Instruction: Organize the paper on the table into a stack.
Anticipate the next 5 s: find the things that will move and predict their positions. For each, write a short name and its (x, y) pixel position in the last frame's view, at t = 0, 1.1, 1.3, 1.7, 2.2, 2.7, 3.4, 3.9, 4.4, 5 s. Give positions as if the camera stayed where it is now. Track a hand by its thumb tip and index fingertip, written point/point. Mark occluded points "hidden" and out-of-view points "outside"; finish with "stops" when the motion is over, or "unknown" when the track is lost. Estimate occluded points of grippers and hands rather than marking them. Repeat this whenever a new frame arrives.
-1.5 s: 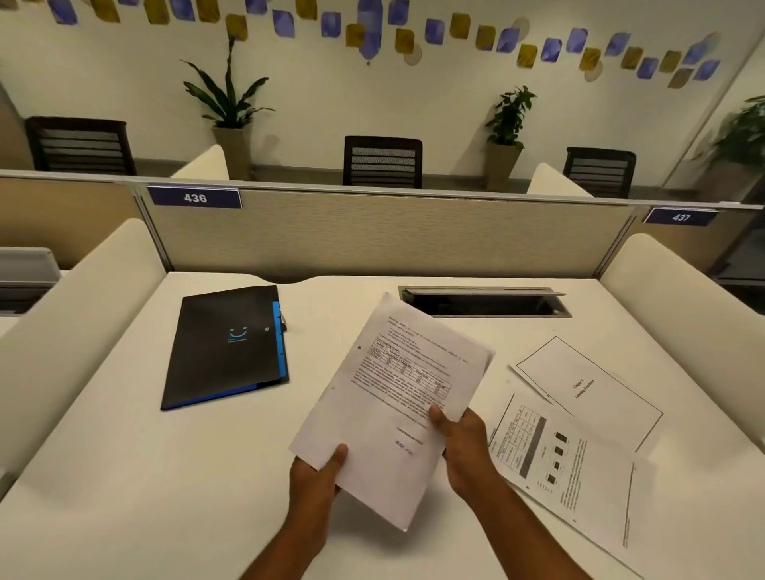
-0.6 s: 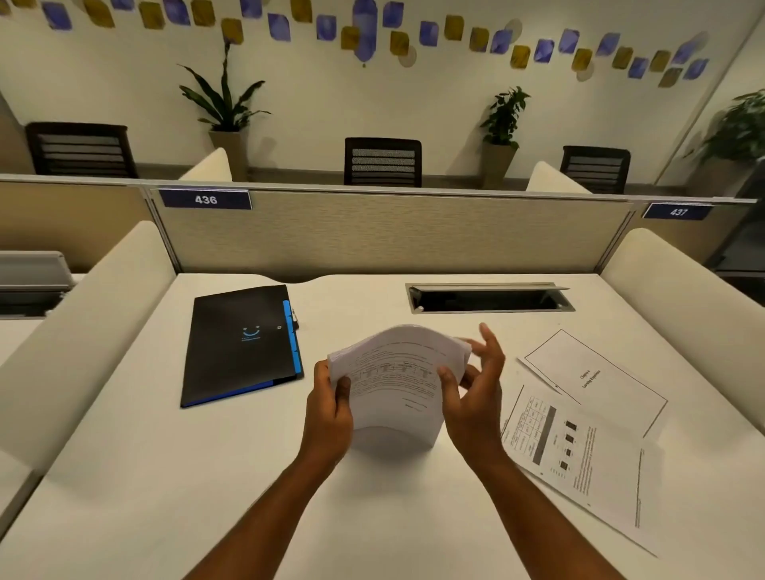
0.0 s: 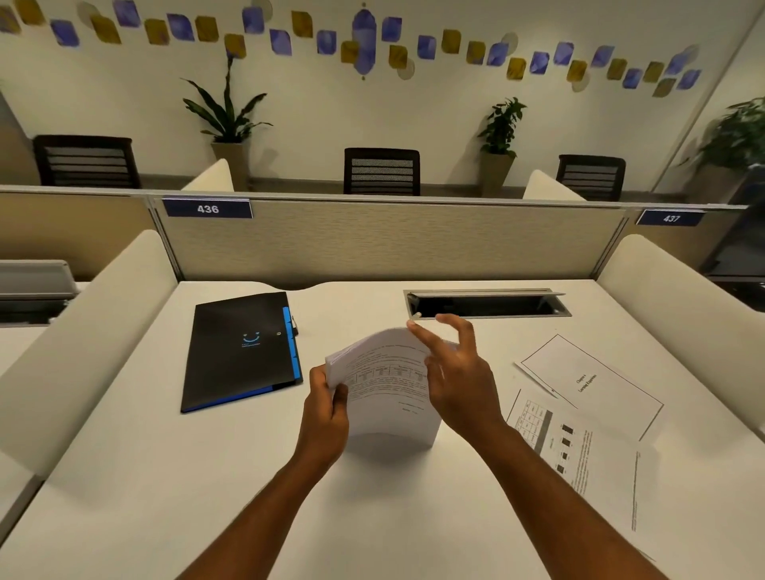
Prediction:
stack of printed papers: (385, 385) (405, 412) (421, 436) (431, 449) (442, 457) (445, 454) (471, 452) (464, 450) (476, 454) (481, 456)
sheet with table and bar chart: (586, 464) (586, 464) (586, 464) (572, 455) (589, 452) (583, 433) (485, 441) (472, 442) (489, 444) (461, 456)
bordered chapter title sheet: (588, 385) (588, 385) (588, 385) (588, 385) (588, 385) (588, 385) (588, 385) (595, 400) (552, 412) (475, 446)
left hand: (350, 385)/(344, 364) (365, 435)/(362, 422) (375, 449)/(370, 426) (393, 464)/(383, 444) (404, 477)/(395, 459) (411, 476)/(401, 454) (423, 431)/(413, 446) (424, 458)/(411, 449) (438, 463)/(422, 452) (455, 448)/(431, 455)
right hand: (423, 359)/(422, 316) (434, 417)/(436, 402) (464, 411)/(472, 399) (549, 445)/(554, 410) (560, 437)/(575, 391) (568, 396)/(564, 397) (489, 412)/(491, 411) (557, 420)/(567, 405) (534, 402)/(523, 392) (494, 410)/(497, 402)

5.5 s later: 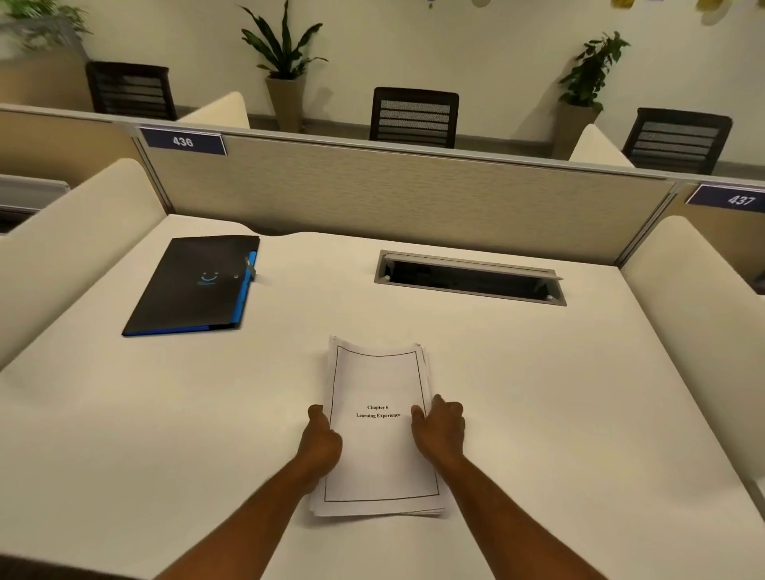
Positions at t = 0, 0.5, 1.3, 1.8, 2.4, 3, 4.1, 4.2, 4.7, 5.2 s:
stack of printed papers: (378, 431) (391, 338) (394, 339) (401, 347) (415, 345) (401, 377) (395, 359) (399, 363) (401, 362) (412, 345)
bordered chapter title sheet: (379, 425) (391, 338) (393, 338) (401, 347) (415, 345) (401, 377) (395, 359) (399, 363) (401, 362) (412, 345)
left hand: (327, 434)/(323, 410) (335, 360)/(334, 335) (352, 337)/(348, 324) (363, 354)/(352, 340) (344, 356)/(340, 339) (337, 370)/(338, 358) (327, 362)/(321, 347) (326, 358)/(321, 341) (336, 372)/(332, 354) (364, 317)/(358, 303)
right hand: (416, 407)/(433, 407) (430, 342)/(431, 332) (412, 336)/(425, 328) (418, 350)/(425, 354) (459, 335)/(459, 329) (452, 362)/(449, 355) (450, 371)/(457, 364) (453, 371)/(481, 369) (436, 369)/(437, 370) (447, 335)/(453, 336)

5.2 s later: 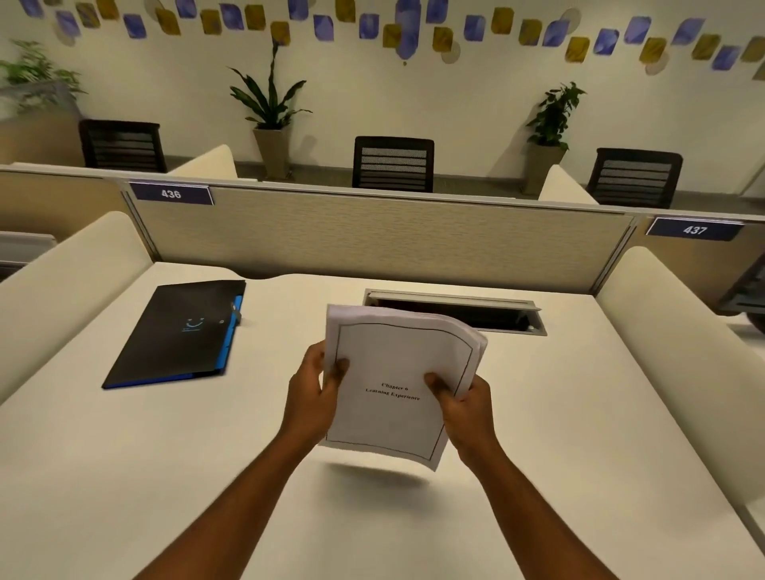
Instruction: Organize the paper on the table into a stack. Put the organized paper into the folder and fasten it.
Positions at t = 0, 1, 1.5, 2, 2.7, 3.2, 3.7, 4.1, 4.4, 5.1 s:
stack of printed papers: (394, 385) (393, 403) (427, 424) (475, 434) (476, 438) (483, 437) stops
bordered chapter title sheet: (394, 385) (393, 403) (427, 424) (475, 434) (476, 438) (483, 437) stops
left hand: (346, 360)/(341, 346) (345, 422)/(343, 409) (373, 437)/(374, 441) (429, 441)/(419, 440) (415, 427)/(419, 429) (420, 424)/(427, 427) (420, 424)/(416, 426) (320, 427)/(323, 423) (225, 421)/(230, 415) (121, 362)/(102, 362)
right hand: (428, 373)/(434, 374) (414, 411)/(423, 407) (455, 437)/(461, 431) (525, 447)/(531, 455) (530, 424)/(534, 442) (536, 431)/(559, 439) (537, 426)/(532, 427) (432, 427)/(426, 425) (349, 407)/(344, 408) (220, 368)/(245, 358)

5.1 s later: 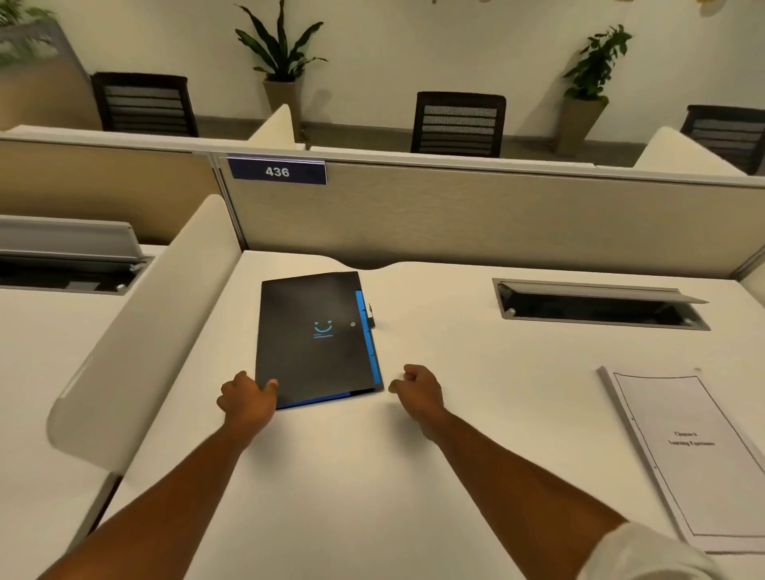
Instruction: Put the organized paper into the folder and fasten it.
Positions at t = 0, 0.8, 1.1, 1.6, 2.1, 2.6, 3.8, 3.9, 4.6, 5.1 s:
stack of printed papers: (696, 452) (696, 452) (696, 452) (696, 452) (696, 452) (696, 452) (705, 451) (699, 441) (744, 449) (696, 471)
bordered chapter title sheet: (696, 452) (696, 452) (696, 452) (696, 452) (696, 452) (696, 452) (705, 451) (699, 441) (744, 449) (696, 471)
black and blue smiley folder: (316, 337) (341, 362) (397, 389) (508, 460) (530, 498) stops
left hand: (272, 382)/(246, 382) (309, 375)/(281, 377) (366, 398)/(342, 401) (486, 475)/(457, 470) (509, 522)/(468, 524) (616, 501)/(602, 475) (682, 501)/(662, 471) (675, 459)/(633, 437) (707, 492)/(709, 476) (626, 530)/(609, 487)
right hand: (391, 387)/(406, 370) (383, 361)/(390, 375) (454, 400)/(456, 410) (568, 490)/(578, 495) (601, 529)/(614, 523) (727, 484)/(727, 484) outside/(753, 455) outside outside outside/(752, 500)

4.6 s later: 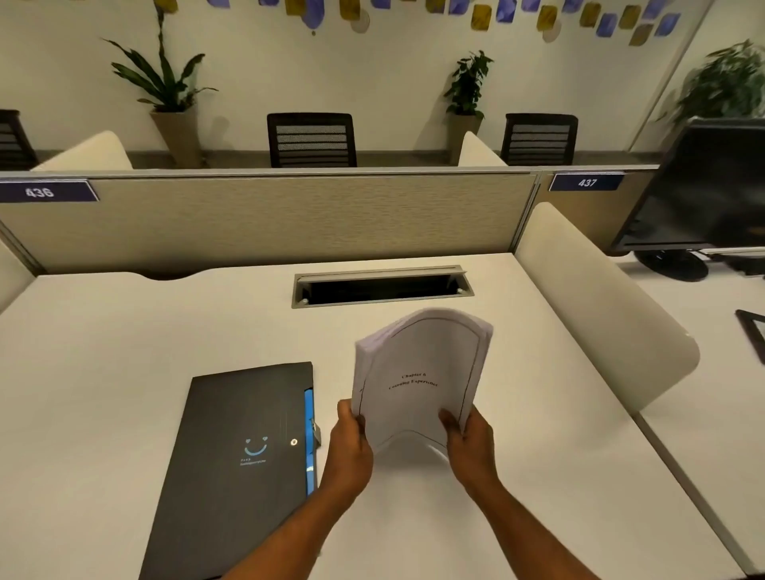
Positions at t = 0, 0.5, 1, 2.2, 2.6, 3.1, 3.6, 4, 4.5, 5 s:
stack of printed papers: (416, 383) (390, 409) (379, 432) (333, 410) (307, 420) (300, 423) (302, 428) (330, 442) hidden hidden
bordered chapter title sheet: (416, 383) (390, 409) (379, 432) (333, 410) (307, 420) (300, 423) (302, 428) (330, 442) hidden hidden
black and blue smiley folder: (241, 463) (241, 463) (242, 461) (242, 456) (244, 455) (265, 452) (266, 454) (278, 448) (287, 445) (289, 440)
left hand: (364, 422)/(365, 408) (317, 471)/(309, 436) (320, 487)/(321, 447) (259, 454)/(264, 411) (258, 450)/(260, 407) (278, 449)/(281, 405) (286, 449)/(285, 407) (322, 453)/(312, 425) (354, 457)/(331, 411) (340, 467)/(326, 425)
right hand: (442, 412)/(442, 398) (426, 440)/(420, 423) (415, 444)/(408, 431) (367, 420)/(370, 404) (340, 422)/(342, 409) (306, 443)/(316, 427) (291, 451)/(303, 439) (352, 418)/(365, 415) (354, 411)/(353, 398) (333, 414)/(337, 410)

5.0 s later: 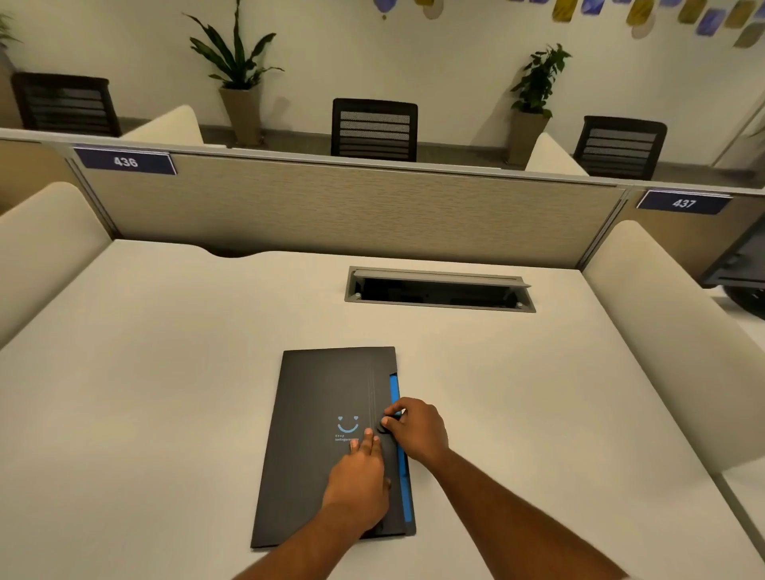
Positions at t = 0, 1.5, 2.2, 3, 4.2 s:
black and blue smiley folder: (336, 438) (337, 440) (286, 422) (263, 317) (282, 297)
left hand: (386, 477)/(375, 430) (286, 458)/(264, 441) (244, 432)/(221, 410) (225, 328)/(213, 306) (249, 320)/(244, 294)
right hand: (382, 419)/(385, 415) (397, 431)/(403, 452) (340, 432)/(358, 422) (308, 320)/(325, 314) (321, 309)/(336, 298)

